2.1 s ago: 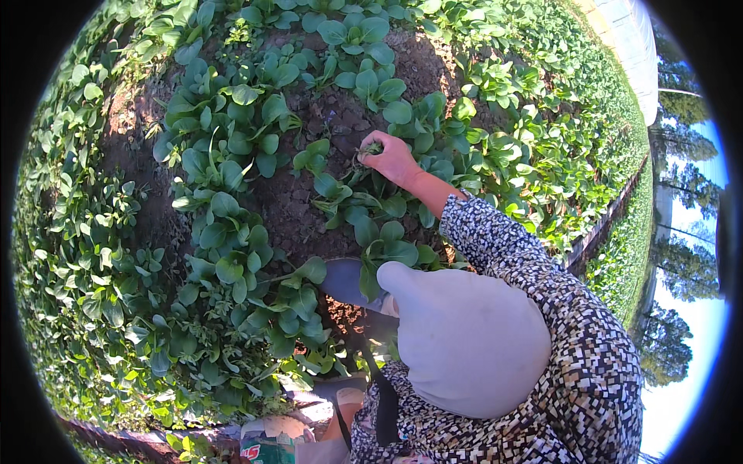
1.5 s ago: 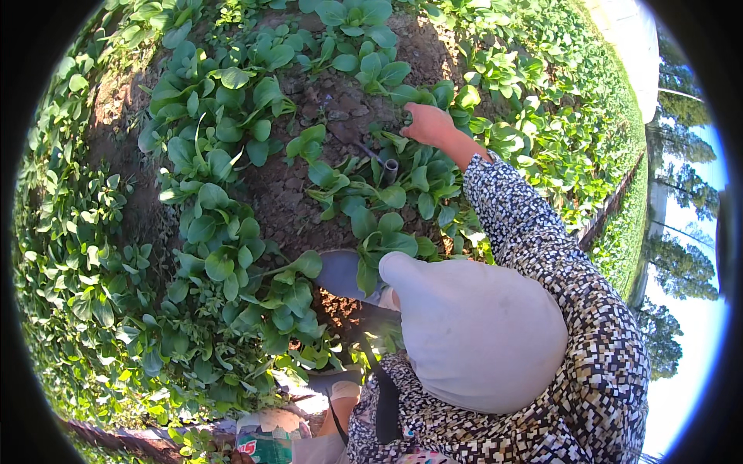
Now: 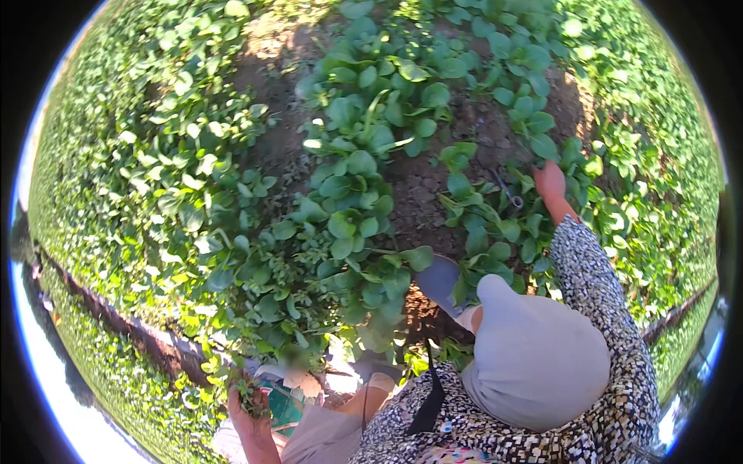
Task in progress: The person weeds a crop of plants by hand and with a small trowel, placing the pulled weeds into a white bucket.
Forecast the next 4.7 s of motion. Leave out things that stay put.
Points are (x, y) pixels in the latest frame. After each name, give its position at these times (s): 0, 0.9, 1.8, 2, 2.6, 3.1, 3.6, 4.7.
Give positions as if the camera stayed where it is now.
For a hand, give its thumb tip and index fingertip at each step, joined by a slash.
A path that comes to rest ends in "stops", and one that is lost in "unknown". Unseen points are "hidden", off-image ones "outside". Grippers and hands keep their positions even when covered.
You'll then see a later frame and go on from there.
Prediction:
white bucket: (265, 418) (265, 418) (259, 423) (260, 418) (262, 431) (193, 413) (172, 376) (171, 375)
handful of leafy weeds: (247, 394) (198, 421) hidden hidden hidden hidden hidden hidden
left hand: (231, 381)/(238, 367) (192, 422)/(189, 411) (291, 447)/(290, 423) (292, 435)/(292, 412) (302, 433)/(304, 426) (235, 413)/(234, 406) (197, 380)/(197, 367) outside/(192, 456)
right hand: (534, 166)/(544, 161) (220, 249)/(210, 209) (249, 382)/(240, 364) (247, 365)/(241, 351) (289, 362)/(281, 351) (309, 365)/(299, 347) (310, 373)/(298, 353) (238, 423)/(231, 407)

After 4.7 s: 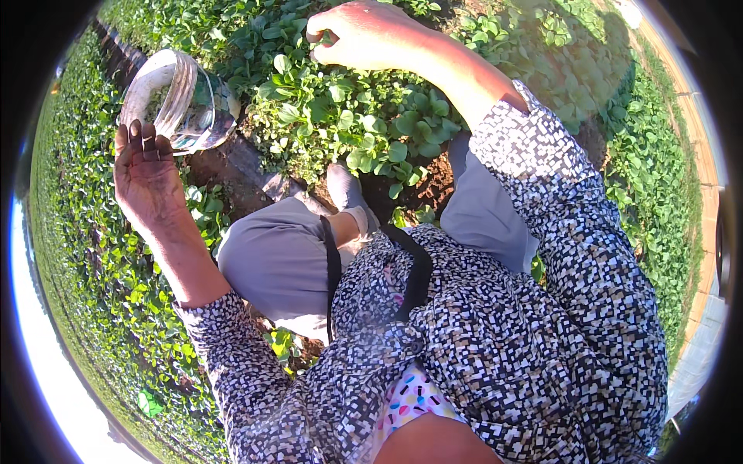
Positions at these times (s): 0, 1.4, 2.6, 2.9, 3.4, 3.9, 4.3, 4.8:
small metal trowel: hidden hidden (576, 154) (584, 174) (590, 181) (578, 178) (576, 176) (591, 181)
left hand: (128, 150)/(125, 128) (310, 25)/(321, 20) (331, 63)/(333, 59) (321, 68)/(321, 65) (328, 70)/(326, 68) (333, 70)/(332, 68) (337, 70)/(333, 68) (330, 71)/(325, 70)
right hand: (325, 48)/(327, 43) (604, 81)/(592, 78) (579, 166)/(580, 171) (579, 192)/(583, 184) (589, 194)/(591, 192) (582, 191)/(582, 191) (581, 187)/(580, 187) (592, 193)/(593, 192)

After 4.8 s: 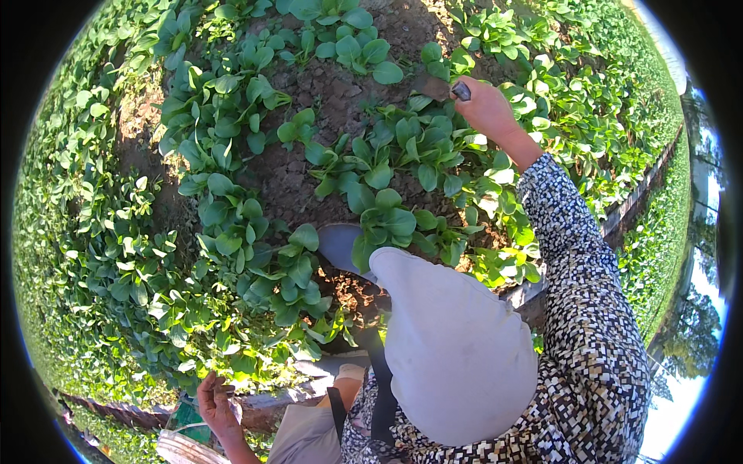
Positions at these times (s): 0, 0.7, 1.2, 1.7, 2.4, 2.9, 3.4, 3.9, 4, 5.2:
small metal trowel: (442, 89) (443, 97) (441, 100) (393, 119) (431, 115) (423, 120) (419, 113) (381, 136) (377, 136) (355, 61)
bunch of weeds with pale leaves: hidden hidden hidden hidden hidden hidden (350, 93) (315, 108) (305, 107) (300, 347)
left hand: (217, 387)/(212, 375) (217, 387)/(211, 373) (220, 385)/(213, 373) (238, 351)/(233, 338) (371, 116)/(362, 98) (374, 107)/(360, 98) (356, 97)/(349, 97) (319, 118)/(307, 110) (308, 116)/(299, 112) (285, 337)/(289, 329)
right hand: (459, 102)/(458, 95) (454, 98)/(454, 96) (456, 122)/(455, 110) (420, 155)/(412, 143) (447, 144)/(448, 132) (441, 153)/(441, 141) (438, 140)/(438, 130) (394, 167)/(402, 162) (388, 165)/(399, 164) (337, 61)/(345, 67)

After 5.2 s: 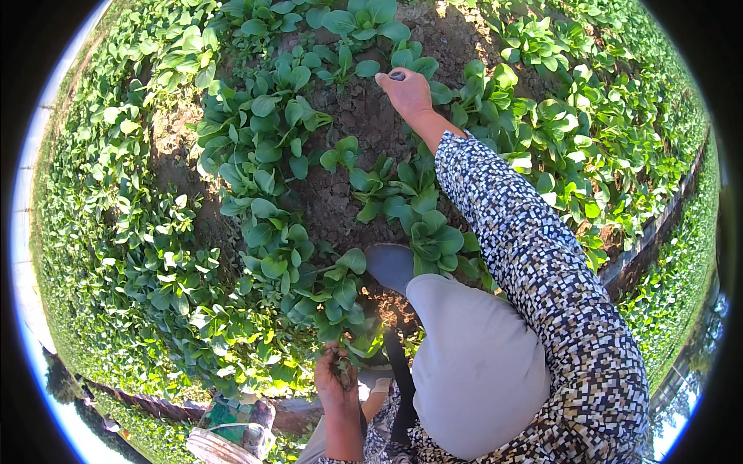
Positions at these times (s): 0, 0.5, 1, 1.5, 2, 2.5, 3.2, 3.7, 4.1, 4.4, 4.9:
small metal trowel: (396, 77) (393, 85) (426, 115) (370, 69) (405, 133) (407, 101) (384, 74) (402, 104) (391, 133) (372, 120) (362, 97)
bunch of weeds with pale leaves: (341, 362) (348, 358) (336, 212) (316, 107) (335, 127) (395, 187) (350, 106) (369, 92) (361, 212) (346, 222) (353, 143)
left hand: (327, 352)/(332, 344) (334, 346)/(340, 339) (330, 198)/(339, 198) (319, 101)/(315, 98) (326, 123)/(327, 123) (382, 176)/(390, 167) (346, 100)/(332, 93) (375, 93)/(374, 90) (347, 192)/(355, 189) (333, 201)/(336, 192) (361, 145)/(349, 129)
right hand: (377, 77)/(386, 82) (378, 86)/(390, 90) (432, 154)/(445, 161) (381, 93)/(395, 86) (434, 160)/(452, 161) (412, 116)/(427, 125) (396, 104)/(410, 114) (415, 148)/(428, 154) (426, 140)/(441, 155) (392, 120)/(405, 133) (371, 119)/(392, 114)

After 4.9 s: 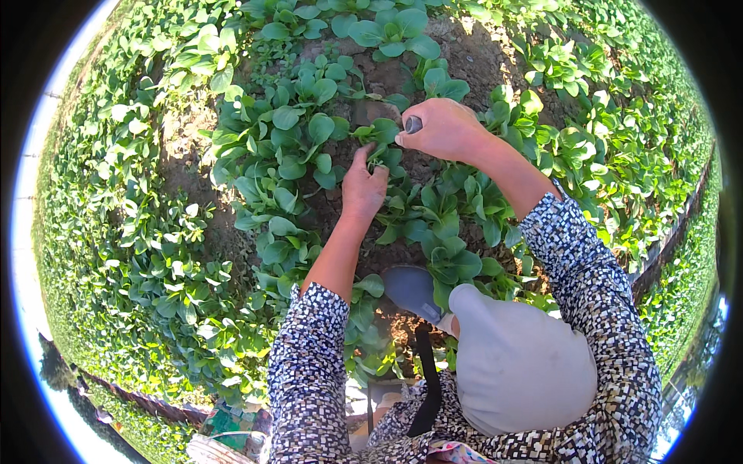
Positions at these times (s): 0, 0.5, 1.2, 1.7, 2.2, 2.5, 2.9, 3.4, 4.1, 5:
small metal trowel: (392, 116) (364, 133) (369, 135) (365, 127) (379, 145) (358, 144) (375, 116) (375, 113) (369, 91) (329, 87)
bunch of weeds with pale leaves: (376, 160) (323, 148) (333, 109) (322, 129) (310, 150) (307, 152) (339, 206) (356, 267) (363, 284) (368, 280)
left hand: (384, 163)/(372, 145) (315, 136)/(307, 127) (346, 117)/(321, 98) (327, 118)/(322, 125) (297, 135)/(303, 138) (293, 138)/(303, 143) (325, 190)/(336, 194) (362, 268)/(367, 264) (365, 287)/(372, 282) (368, 281)/(377, 276)
right hand: (401, 140)/(422, 136) (375, 156)/(391, 156) (383, 157)/(397, 159) (391, 163)/(393, 160) (398, 165)/(410, 164) (368, 164)/(382, 162) (375, 135)/(387, 140) (366, 126)/(379, 131) (365, 108)/(376, 107) (336, 113)/(346, 111)

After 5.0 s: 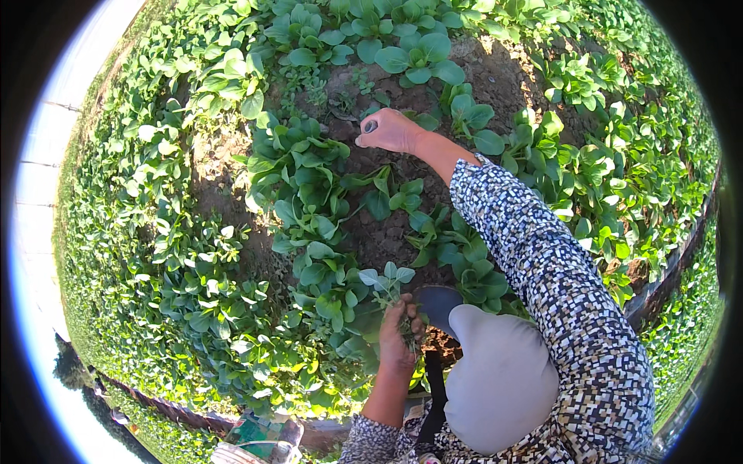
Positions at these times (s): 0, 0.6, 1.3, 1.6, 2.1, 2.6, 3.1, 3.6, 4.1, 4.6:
small metal trowel: (355, 119) (396, 141) (380, 131) (388, 143) stops
bunch of weeds with pale leaves: (397, 302) (395, 302) (386, 313) (375, 346) (372, 364) (382, 356) (378, 355) (373, 273) (387, 273) (381, 253)
small weed sprig: hidden (353, 81) (353, 81) (356, 80) (360, 79) (363, 78) (363, 81) (355, 112) (368, 99) (349, 237)
left hand: (398, 303)/(406, 298) (394, 306)/(402, 300) (387, 318)/(395, 312) (369, 354)/(378, 349) (363, 368)/(372, 361) (372, 358)/(381, 353) (369, 356)/(377, 351) (365, 277)/(377, 269) (386, 274)/(398, 269) (365, 251)/(381, 235)
right hand: (362, 142)/(371, 140) (397, 156)/(409, 166) (364, 135)/(377, 139) (354, 92)/(364, 70) (324, 114)/(314, 99) (366, 76)/(375, 68) (364, 82)/(364, 74) (358, 109)/(360, 100) (371, 108)/(377, 87) (371, 230)/(367, 219)

